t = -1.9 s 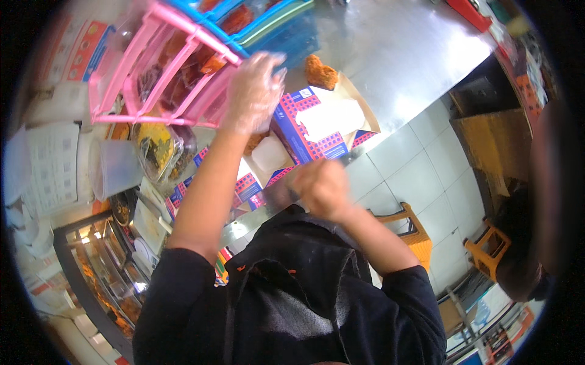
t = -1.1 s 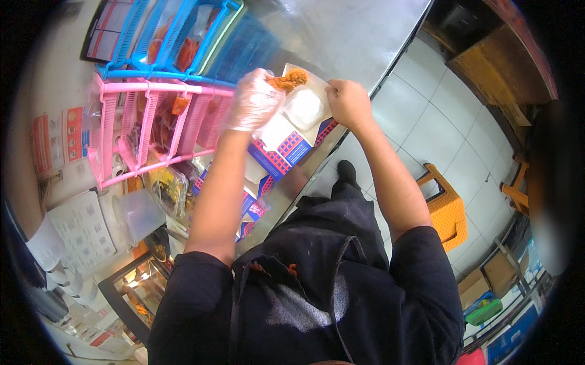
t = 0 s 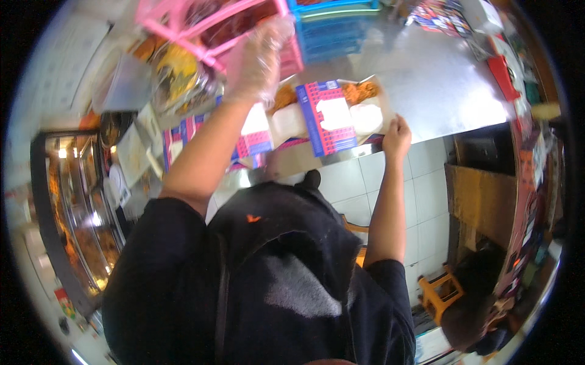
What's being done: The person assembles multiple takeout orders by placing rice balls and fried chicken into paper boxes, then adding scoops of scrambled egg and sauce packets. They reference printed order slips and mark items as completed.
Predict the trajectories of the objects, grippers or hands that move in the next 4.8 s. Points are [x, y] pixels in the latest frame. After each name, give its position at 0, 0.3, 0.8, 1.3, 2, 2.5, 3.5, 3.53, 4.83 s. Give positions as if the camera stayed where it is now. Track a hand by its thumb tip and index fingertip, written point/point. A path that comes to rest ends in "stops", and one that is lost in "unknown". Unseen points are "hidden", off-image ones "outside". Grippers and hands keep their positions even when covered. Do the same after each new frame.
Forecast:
fried chicken piece: hidden hidden hidden hidden hidden hidden [94, 159] [94, 158] [223, 117]
fried chicken piece: hidden hidden hidden hidden hidden hidden [95, 180] [95, 179] [217, 132]
pink and blue takeout box: [345, 116] [318, 98] stops
pink and blue takeout box: [197, 130] [197, 130] [197, 130] [197, 130] hidden hidden hidden hidden [242, 143]
left hand: [276, 32]/[289, 35] [134, 118]/[171, 62] [111, 187]/[103, 165] [86, 155]/[88, 152] [78, 160]/[71, 160] [75, 159]/[70, 161] [85, 187]/[90, 167] [87, 187]/[92, 167] [205, 117]/[219, 107]
right hand: [393, 119]/[391, 114] [373, 101]/[377, 92] [178, 168]/[176, 160] [144, 201]/[145, 198] [139, 174]/[135, 171] [135, 169]/[133, 168] [157, 188]/[153, 183] [162, 192]/[158, 185] [260, 144]/[252, 123]

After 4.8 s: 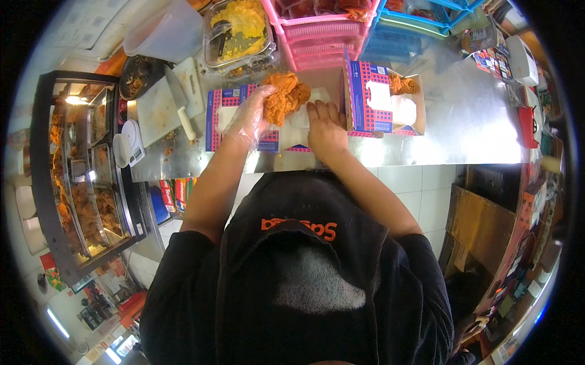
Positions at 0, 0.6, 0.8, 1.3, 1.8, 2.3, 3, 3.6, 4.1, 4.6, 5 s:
fried chicken piece: [292, 91] [309, 99] [306, 100] [306, 100] [306, 100] [306, 100] [306, 100] [306, 100] hidden hidden hidden
fried chicken piece: [278, 106] [306, 114] [246, 112] [194, 100] [267, 107] [253, 111] [287, 100] stops
pink and blue takeout box: [300, 123] [288, 123] [290, 119] [292, 122] [310, 115] [310, 116] [310, 111] stops
pink and blue takeout box: [226, 119] [226, 119] [226, 119] [226, 119] [226, 119] [226, 119] [228, 128] [256, 114] stops
left hand: [271, 86]/[284, 80] [307, 126]/[307, 92] [250, 127]/[253, 94] [212, 107]/[214, 95] [274, 119]/[273, 113] [253, 110]/[251, 110] [206, 140]/[204, 136] [229, 116]/[221, 109] [139, 139]/[143, 95] [108, 118]/[118, 86] [134, 107]/[150, 70]
right hand: [315, 128]/[312, 105] [315, 149]/[311, 142] [301, 158]/[297, 153] [252, 143]/[255, 131] [308, 127]/[303, 117] [307, 131]/[302, 116] [370, 142]/[377, 105] [391, 140]/[393, 118] [199, 144]/[195, 119] [164, 95]/[166, 89] [169, 137]/[172, 115]

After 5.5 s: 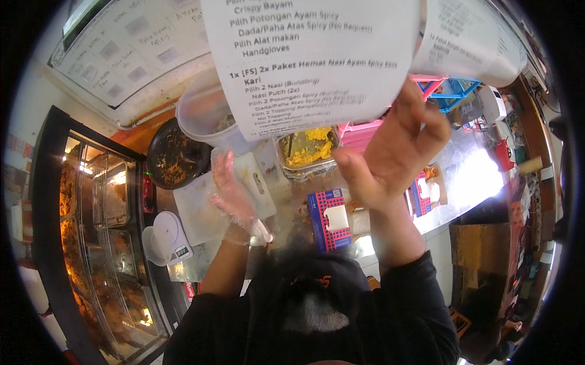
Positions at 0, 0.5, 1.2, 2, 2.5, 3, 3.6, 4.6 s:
printed order slip: [313, 50] [313, 71] hidden hidden hidden hidden hidden hidden
black scoop: [286, 128] [286, 128] [286, 128] [294, 131] [298, 111] [297, 123] [295, 159] [382, 132]
left hand: [210, 200]/[218, 155] [215, 200]/[233, 169] [268, 152]/[265, 149] [285, 130]/[282, 124] [284, 133]/[280, 126] [285, 135]/[279, 123] [294, 157]/[279, 140] [394, 228]/[390, 207]
right hand: [339, 148]/[419, 113] [347, 167]/[425, 88] [297, 141]/[307, 141] [306, 142]/[311, 138] [313, 124]/[312, 121] [313, 135]/[314, 135] [318, 162]/[315, 162] [398, 132]/[398, 130]

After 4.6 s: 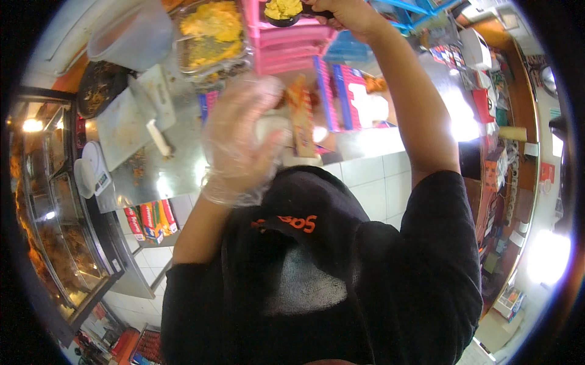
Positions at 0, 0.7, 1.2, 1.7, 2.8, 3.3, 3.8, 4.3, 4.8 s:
pink and blue takeout box: [211, 106] [211, 106] [211, 106] [211, 106] [211, 106] [211, 106] [211, 106] [211, 106] [246, 126]
black scoop: [284, 14] [386, 104] [378, 115] [395, 108] [225, 29] [222, 55] [209, 60] [228, 36] [264, 108]
scrambled egg portion: [283, 8] [391, 103] [376, 122] stops
scrambled egg portion: hidden hidden hidden hidden hidden hidden [211, 62] [230, 32] [264, 104]
left hand: [280, 127]/[268, 93] [366, 134]/[365, 128] [364, 150]/[370, 135] [375, 170]/[383, 154] [191, 55]/[196, 54] [189, 62]/[189, 53] [197, 56]/[182, 51] [192, 110]/[186, 94] [276, 158]/[276, 153]
right hand: [318, 21]/[318, 18] [392, 110]/[389, 114] [382, 136]/[381, 124] [399, 126]/[392, 123] [243, 40]/[246, 40] [240, 61]/[243, 61] [220, 63]/[224, 66] [248, 34]/[246, 37] [281, 113]/[277, 119]

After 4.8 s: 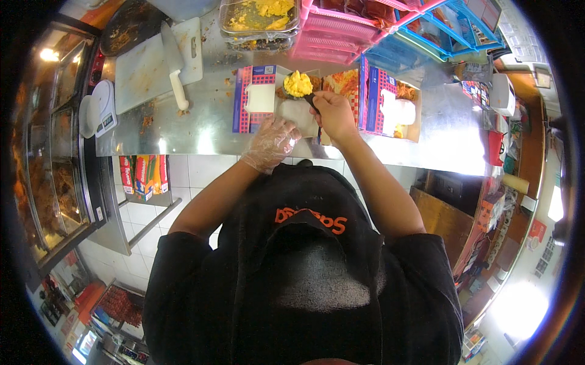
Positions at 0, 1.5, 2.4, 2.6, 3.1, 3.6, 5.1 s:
pink and blue takeout box: [273, 100] [261, 95] [261, 95] [261, 95] [261, 95] hidden hidden
black scoop: [298, 88] [397, 135] [406, 87] [322, 28] hidden hidden hidden
wrapped white rice ball: [295, 113] [298, 98] [291, 79] [289, 74] [112, 292] [99, 320] [130, 364]
left hand: [293, 141]/[294, 135] [306, 100]/[268, 78] [296, 87]/[286, 68] [293, 91]/[291, 68] [133, 283]/[105, 292] [125, 348]/[122, 341] outside
right hand: [313, 98]/[306, 102] [392, 165]/[382, 159] [407, 116]/[397, 111] [346, 42]/[341, 41] [108, 278]/[97, 244] [94, 316]/[96, 311] [128, 364]/outside

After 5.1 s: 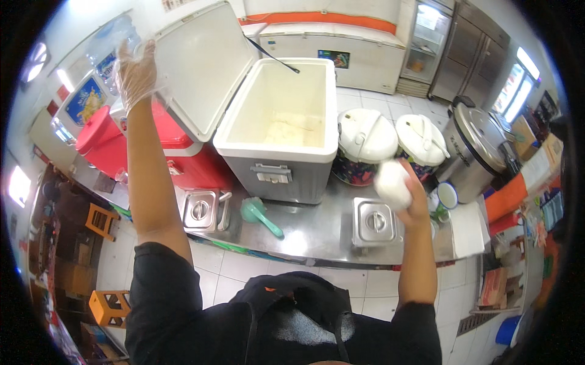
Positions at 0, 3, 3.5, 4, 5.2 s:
wrapped red rice ball: hidden [206, 79] [276, 90] [142, 284] [79, 352]
gray cooler lid: [199, 66] [351, 89] [351, 89] hidden hidden
right hand: [405, 185]/[392, 169] [196, 85]/[204, 79] [223, 102]/[230, 93] [135, 290]/[145, 296] [75, 350]/[81, 355]

